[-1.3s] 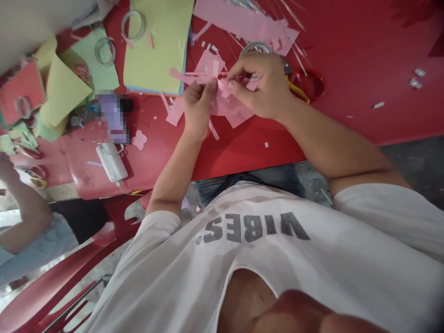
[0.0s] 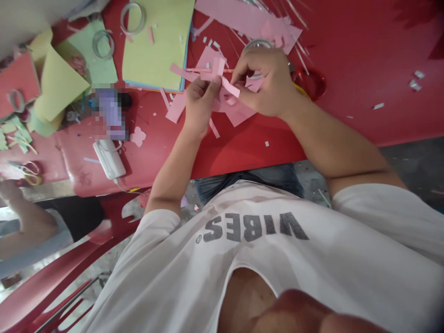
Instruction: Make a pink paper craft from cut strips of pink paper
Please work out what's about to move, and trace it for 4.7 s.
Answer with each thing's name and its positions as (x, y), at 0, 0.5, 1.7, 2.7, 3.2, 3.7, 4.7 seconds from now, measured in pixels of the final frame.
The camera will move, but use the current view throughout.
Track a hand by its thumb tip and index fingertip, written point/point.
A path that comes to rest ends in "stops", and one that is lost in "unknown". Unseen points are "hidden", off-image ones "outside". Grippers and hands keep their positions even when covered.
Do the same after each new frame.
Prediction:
left hand: (219, 73)/(220, 88) (218, 74)/(219, 82) (224, 77)/(223, 82) (214, 77)/(218, 78) (222, 83)/(224, 81) (226, 82)/(227, 81) (239, 98)/(234, 90)
right hand: (234, 89)/(236, 89) (230, 97)/(225, 94) (231, 94)/(226, 73) (241, 86)/(240, 84) (239, 76)/(239, 78) (239, 68)/(236, 76) (242, 71)/(244, 77)

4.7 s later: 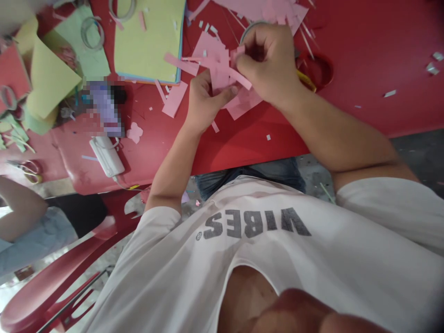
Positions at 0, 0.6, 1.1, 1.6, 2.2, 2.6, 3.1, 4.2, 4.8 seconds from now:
fringed pink paper craft: (225, 72) (223, 70) (224, 72) (226, 75) (227, 80) (227, 84) (218, 65) (220, 75) (220, 76)
left hand: (238, 88)/(232, 80) (229, 77)/(226, 70) (232, 81)/(228, 79) (235, 85)/(224, 93) (238, 95)/(217, 102) (234, 93)/(227, 91) (225, 76)/(218, 74) (234, 86)/(223, 73) (231, 80)/(226, 76)
right hand: (242, 58)/(244, 64) (238, 49)/(238, 70) (235, 72)/(236, 75) (238, 77)/(227, 61) (232, 76)/(223, 75) (231, 81)/(221, 77) (241, 71)/(236, 69) (241, 69)/(229, 73) (237, 71)/(226, 69)

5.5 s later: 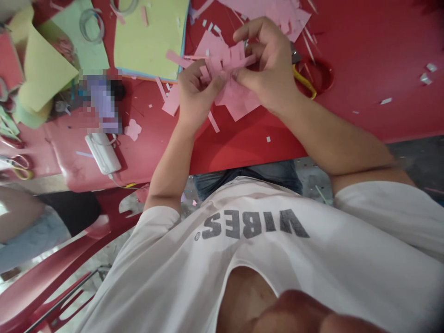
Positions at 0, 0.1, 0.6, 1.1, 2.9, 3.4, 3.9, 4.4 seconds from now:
fringed pink paper craft: (225, 67) (225, 69) (225, 78) (221, 76) (219, 80) (220, 81) (219, 74) (221, 64)
left hand: (227, 70)/(224, 77) (229, 69)/(226, 77) (222, 65)/(224, 69) (222, 67)/(220, 70) (219, 62)/(212, 85) (218, 64)/(217, 67) (217, 71)/(202, 44) (224, 74)/(211, 56)
right hand: (237, 76)/(238, 41) (235, 79)/(237, 43) (232, 81)/(235, 54) (235, 72)/(233, 69) (232, 78)/(237, 37) (239, 66)/(238, 69) (229, 77)/(235, 72) (238, 50)/(244, 55)

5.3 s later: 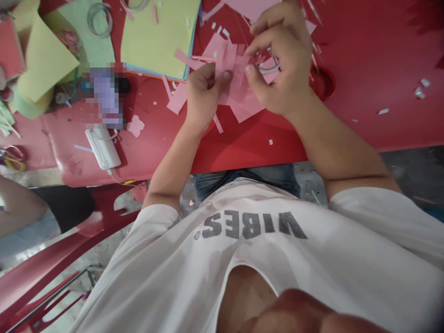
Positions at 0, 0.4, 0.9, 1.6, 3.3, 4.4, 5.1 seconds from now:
fringed pink paper craft: (232, 72) (236, 73) (240, 82) (245, 86) (239, 96) (239, 86) (241, 87)
right hand: (255, 67)/(247, 53) (253, 67)/(247, 61) (253, 68)/(248, 70) (253, 77)/(248, 76) (243, 82)/(246, 76) (241, 68)/(244, 70) (244, 77)/(243, 78)

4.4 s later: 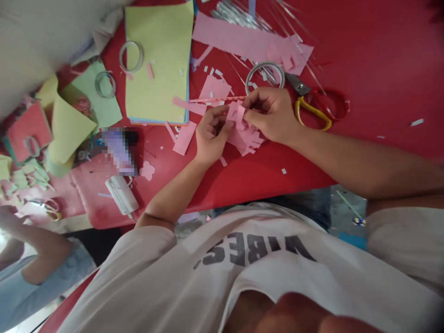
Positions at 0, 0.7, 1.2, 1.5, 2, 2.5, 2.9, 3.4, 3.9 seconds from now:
fringed pink paper craft: (242, 129) (244, 129) (246, 130) (245, 130) (245, 129) (243, 128) (236, 121) stops
left hand: (233, 125)/(228, 108) (235, 127)/(227, 111) (237, 126)/(230, 114) (233, 123)/(231, 119) (230, 126)/(227, 118) (230, 125)/(226, 118) (225, 122)/(219, 111) (235, 133)/(220, 106) (234, 126)/(221, 106)
right hand: (241, 113)/(245, 113) (245, 120)/(245, 122) (249, 123)/(249, 124) (248, 109)/(249, 121) (257, 83)/(251, 116) unknown

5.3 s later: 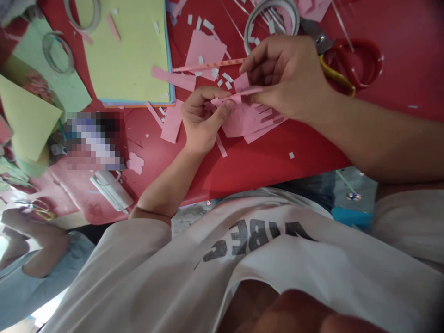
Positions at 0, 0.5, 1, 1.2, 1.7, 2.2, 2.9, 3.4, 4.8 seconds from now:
fringed pink paper craft: (241, 109) (237, 107) (237, 106) (237, 103) (237, 102) (236, 100) (240, 103) (241, 106) (242, 109)
left hand: (230, 106)/(223, 98) (224, 98)/(217, 91) (216, 95)/(210, 88) (216, 96)/(210, 88) (219, 95)/(214, 88) (219, 98)/(208, 79) (220, 106)/(218, 86) (223, 100)/(219, 91) (224, 104)/(218, 90)
right hand: (243, 102)/(244, 74) (244, 95)/(245, 88) (249, 94)/(247, 14) (243, 88)/(242, 65) (247, 87)/(244, 87) (251, 85)/(244, 83) (249, 86)/(243, 86) (249, 90)/(242, 89) (243, 99)/(241, 90)

